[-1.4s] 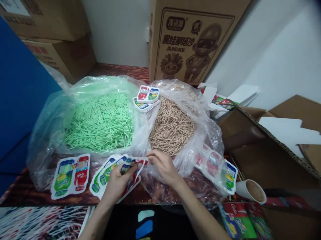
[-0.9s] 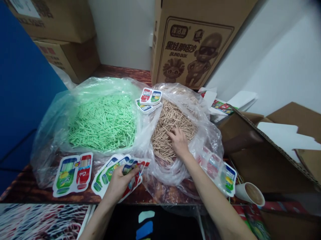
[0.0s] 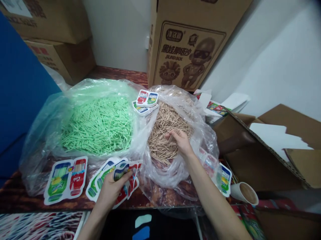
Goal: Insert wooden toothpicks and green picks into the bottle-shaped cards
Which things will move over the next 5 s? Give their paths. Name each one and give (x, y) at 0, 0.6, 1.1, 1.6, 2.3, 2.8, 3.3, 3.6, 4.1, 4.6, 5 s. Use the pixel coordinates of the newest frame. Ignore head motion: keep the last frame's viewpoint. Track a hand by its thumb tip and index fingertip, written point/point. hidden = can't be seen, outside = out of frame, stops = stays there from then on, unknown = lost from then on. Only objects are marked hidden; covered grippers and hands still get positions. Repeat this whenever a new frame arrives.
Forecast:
bottle-shaped green and red card: (127, 173) (129, 173) (126, 172) (126, 172) (123, 173) (122, 173) (119, 174) (121, 173) (126, 173) stops
bunch of wooden toothpicks: (172, 136) (159, 163) (159, 164) (159, 165) (166, 144) (162, 141) (168, 141) (161, 161) stops
left hand: (132, 173)/(130, 175) (134, 172)/(131, 174) (131, 171)/(129, 169) (130, 172)/(128, 171) (127, 172)/(126, 169) (126, 173)/(125, 170) (125, 173)/(123, 170) (127, 174)/(125, 171) (131, 174)/(129, 171) stops
right hand: (172, 131)/(171, 133) (157, 163)/(154, 165) (156, 164)/(152, 166) (156, 164)/(152, 166) (167, 146)/(164, 148) (165, 143)/(161, 143) (167, 142)/(165, 143) (159, 155)/(159, 154) (157, 162)/(155, 163) stops

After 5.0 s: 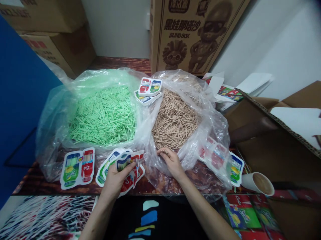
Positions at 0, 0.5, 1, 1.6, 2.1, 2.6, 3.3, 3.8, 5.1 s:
bottle-shaped green and red card: (131, 163) (131, 164) (140, 169) (140, 169) (139, 168) (122, 172) (72, 169) (74, 157) (68, 159)
bunch of wooden toothpicks: (165, 153) (164, 154) (167, 149) (152, 147) (138, 158) hidden hidden hidden hidden
left hand: (135, 164)/(134, 162) (136, 165)/(134, 163) (144, 168)/(143, 169) (143, 168)/(141, 169) (140, 167)/(139, 165) (115, 169)/(118, 170) (63, 165)/(62, 163) (66, 155)/(47, 150) (73, 163)/(71, 156)
right hand: (161, 153)/(158, 154) (161, 153)/(157, 154) (165, 145)/(163, 145) (151, 141)/(150, 141) (139, 155)/(137, 153) (134, 168)/(129, 162) (129, 170)/(127, 172) (123, 140)/(120, 135) (119, 100)/(120, 100)

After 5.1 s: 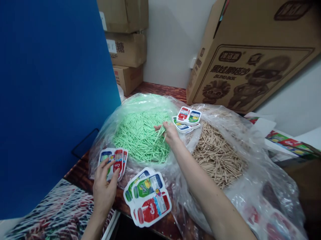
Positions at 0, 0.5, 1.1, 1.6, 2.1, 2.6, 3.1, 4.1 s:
bunch of green picks: (161, 133) (161, 137) (165, 137) (168, 148) (171, 153) (168, 136) (174, 182) (174, 186)
left hand: (117, 169)/(116, 162) (149, 161)/(150, 157) (155, 154)/(154, 148) (166, 158)/(168, 156) (168, 160)/(170, 162) (159, 152)/(155, 145) (151, 153)/(150, 148) (158, 159)/(156, 163)
right hand: (163, 123)/(164, 124) (162, 129)/(161, 127) (160, 137)/(162, 132) (166, 148)/(170, 138) (169, 152)/(171, 145) (166, 133)/(168, 133) (171, 183)/(168, 176) (169, 185)/(166, 186)

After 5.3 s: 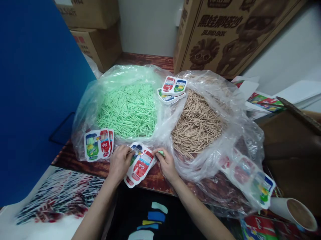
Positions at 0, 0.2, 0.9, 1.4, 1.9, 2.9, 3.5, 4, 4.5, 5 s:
bottle-shaped green and red card: (137, 163) (137, 163) (133, 158) (138, 165) (151, 168) (157, 156) (163, 164) (160, 163) (156, 163) (154, 163)
bunch of green picks: (161, 153) (161, 153) (160, 153) (164, 150) (157, 140) hidden hidden hidden hidden hidden
left hand: (133, 151)/(132, 157) (132, 152)/(131, 157) (128, 148)/(130, 148) (130, 151)/(133, 152) (144, 153)/(148, 155) (154, 158)/(153, 154) (164, 162)/(164, 164) (164, 164)/(161, 167) (160, 164)/(158, 164) (158, 164)/(157, 163)
right hand: (157, 153)/(154, 154) (157, 153)/(154, 154) (156, 153)/(153, 154) (159, 148)/(156, 150) (153, 137)/(148, 138) (168, 155)/(164, 154) (170, 159)/(176, 168) (177, 154)/(176, 161) (178, 146)/(178, 133) (175, 144)/(174, 131)

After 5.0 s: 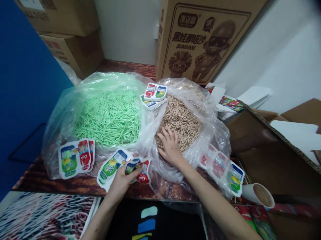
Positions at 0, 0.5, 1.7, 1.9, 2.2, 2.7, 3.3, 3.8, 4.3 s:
bottle-shaped green and red card: (138, 169) (136, 168) (141, 169) (140, 168) (140, 169) (150, 174) (154, 180) (147, 177) (140, 174)
bunch of wooden toothpicks: hidden hidden (177, 141) (179, 144) (168, 154) (174, 148) (168, 155) stops
left hand: (142, 169)/(141, 169) (141, 168)/(140, 168) (145, 170)/(144, 169) (144, 169)/(143, 166) (145, 170)/(144, 168) (155, 176)/(154, 174) (160, 180)/(159, 173) (152, 176)/(152, 173) (146, 174)/(144, 172)
right hand: (160, 148)/(158, 135) (160, 147)/(156, 141) (177, 133)/(175, 136) (178, 143)/(176, 148) (171, 158)/(165, 155) (171, 141)/(170, 146) (164, 155)/(162, 155) (166, 152)/(163, 152) (171, 148)/(171, 146)

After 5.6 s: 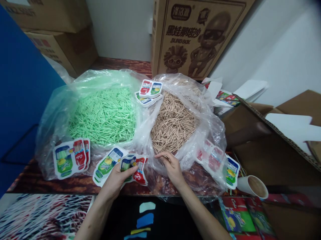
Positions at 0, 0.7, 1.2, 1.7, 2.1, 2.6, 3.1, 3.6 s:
bottle-shaped green and red card: (133, 167) (133, 168) (133, 168) (133, 168) (143, 169) (142, 170) (139, 165) (130, 165)
bunch of wooden toothpicks: (165, 157) (164, 156) (171, 148) (169, 150) (162, 147) (154, 151) (147, 155) hidden
left hand: (139, 167)/(138, 164) (139, 167)/(138, 164) (138, 167)/(138, 163) (138, 168)/(137, 165) (146, 169)/(145, 167) (146, 170)/(145, 167) (142, 165)/(142, 162) (134, 162)/(135, 160)
right hand: (161, 157)/(157, 158) (160, 156)/(156, 157) (167, 147)/(165, 150) (165, 150)/(167, 153) (163, 136)/(162, 138) (155, 140)/(154, 143) (146, 157)/(142, 154) (142, 162)/(137, 161)

